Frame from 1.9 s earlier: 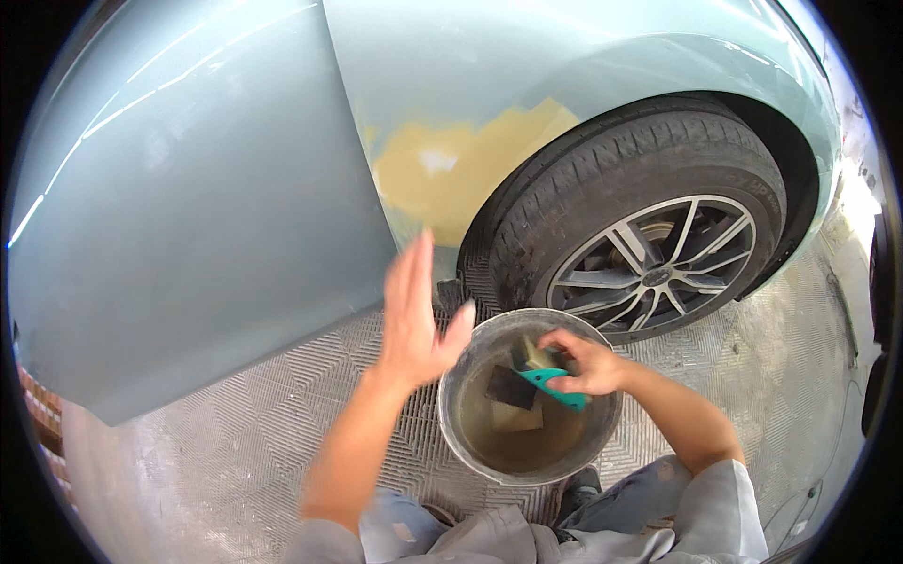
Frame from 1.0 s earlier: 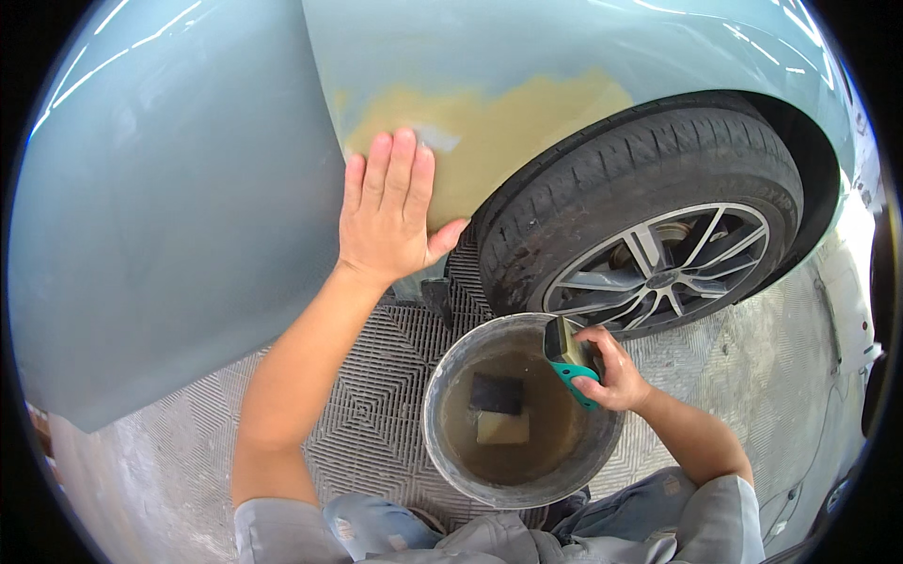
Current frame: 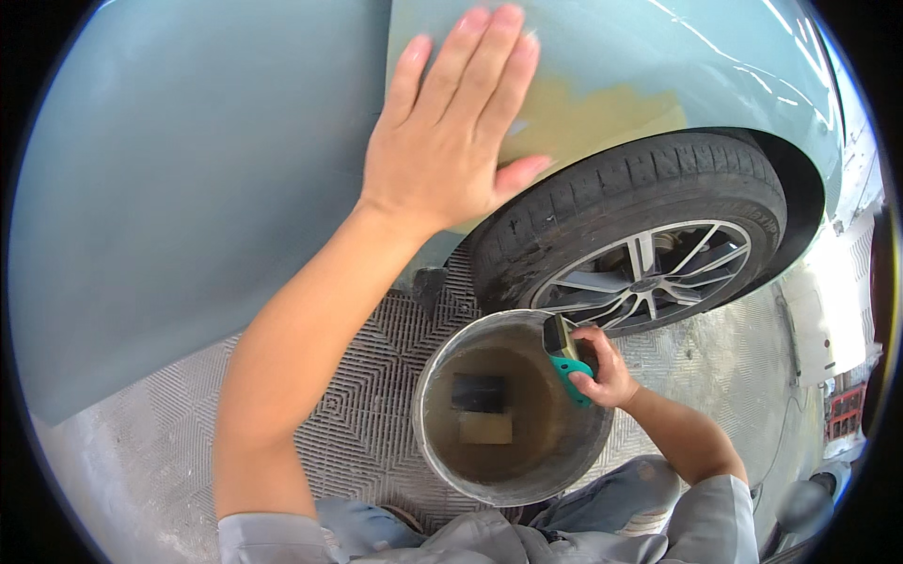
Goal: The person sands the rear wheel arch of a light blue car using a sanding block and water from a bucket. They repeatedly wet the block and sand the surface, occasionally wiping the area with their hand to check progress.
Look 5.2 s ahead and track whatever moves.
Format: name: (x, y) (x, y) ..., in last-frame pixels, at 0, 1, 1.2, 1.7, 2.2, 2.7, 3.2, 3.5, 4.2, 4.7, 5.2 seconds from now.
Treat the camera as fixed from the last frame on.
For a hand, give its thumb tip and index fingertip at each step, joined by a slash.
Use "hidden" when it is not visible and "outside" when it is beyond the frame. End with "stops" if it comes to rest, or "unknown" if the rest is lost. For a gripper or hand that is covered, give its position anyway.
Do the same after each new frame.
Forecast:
teal sanding block with olive sandpaper: (567, 355) (560, 356) (555, 360) (516, 377) (495, 362) (502, 347) (525, 353) (540, 357) (505, 85) (531, 74) (556, 117)
left hand: (543, 160)/(517, 44) (470, 250)/(454, 173) (537, 158)/(508, 49) (447, 249)/(396, 191) (442, 411)/(436, 400) (457, 420)/(456, 416) (474, 441)/(463, 439) (477, 449)/(475, 444) (476, 458)/(477, 451) stops
right hand: (569, 379)/(573, 338) (566, 376)/(570, 334) (561, 382)/(561, 340) (540, 391)/(512, 359) (509, 373)/(489, 337) (502, 352)/(484, 321) (454, 400)/(459, 396) (526, 379)/(505, 338) (591, 132)/(463, 120) (609, 127)/(491, 112) (586, 158)/(475, 157)

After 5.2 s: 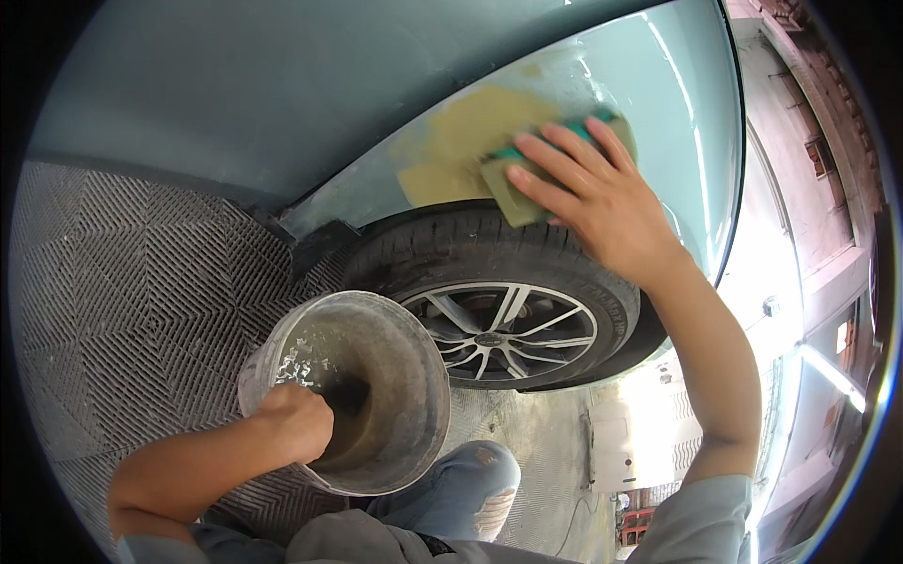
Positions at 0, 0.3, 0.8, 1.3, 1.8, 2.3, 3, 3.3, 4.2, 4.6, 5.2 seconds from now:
teal sanding block with olive sandpaper: (556, 165) (479, 124) (492, 159) (440, 156) (412, 155) (485, 149) (524, 122) (565, 130) (588, 153) (558, 161) (473, 125)
right hand: (547, 202)/(494, 152) (501, 176)/(447, 138) (478, 192)/(427, 163) (430, 196)/(383, 168) (430, 202)/(381, 174) (507, 196)/(450, 160) (543, 178)/(486, 129) (563, 166)/(508, 124) (588, 190)/(547, 146) (557, 201)/(516, 162) (490, 178)/(438, 144)

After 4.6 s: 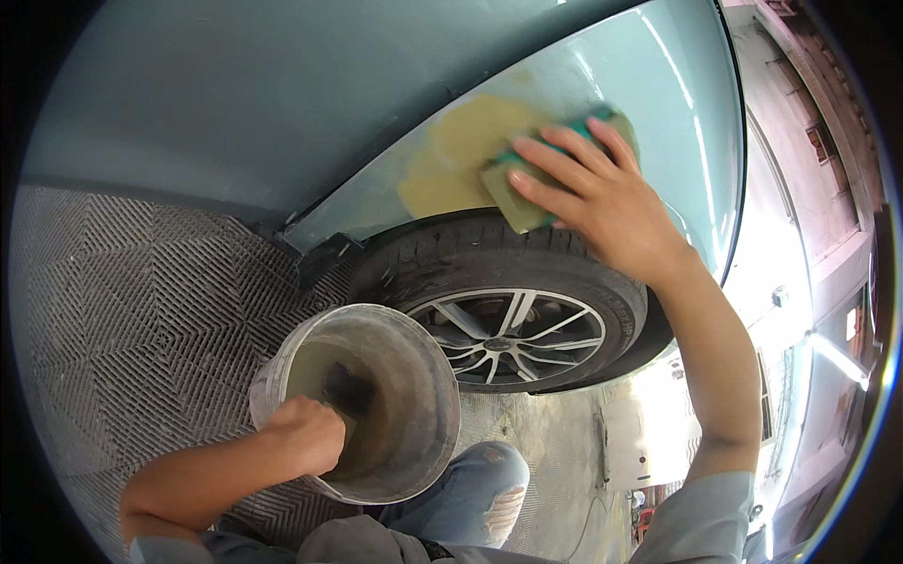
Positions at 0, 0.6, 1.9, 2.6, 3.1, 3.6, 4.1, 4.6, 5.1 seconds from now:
teal sanding block with olive sandpaper: (556, 166) (469, 134) (400, 367) (400, 375) stops
left hand: (316, 449)/(310, 447) (319, 446)/(313, 445) (313, 442)/(302, 436) (576, 135)/(632, 68) (469, 198)/(494, 99) (442, 202)/(457, 106) (540, 159)/(568, 52) (426, 197)/(435, 102) (363, 231)/(361, 154)
right hand: (557, 207)/(514, 169) (489, 186)/(435, 155) (413, 402)/(403, 345) (407, 408)/(406, 356) stops

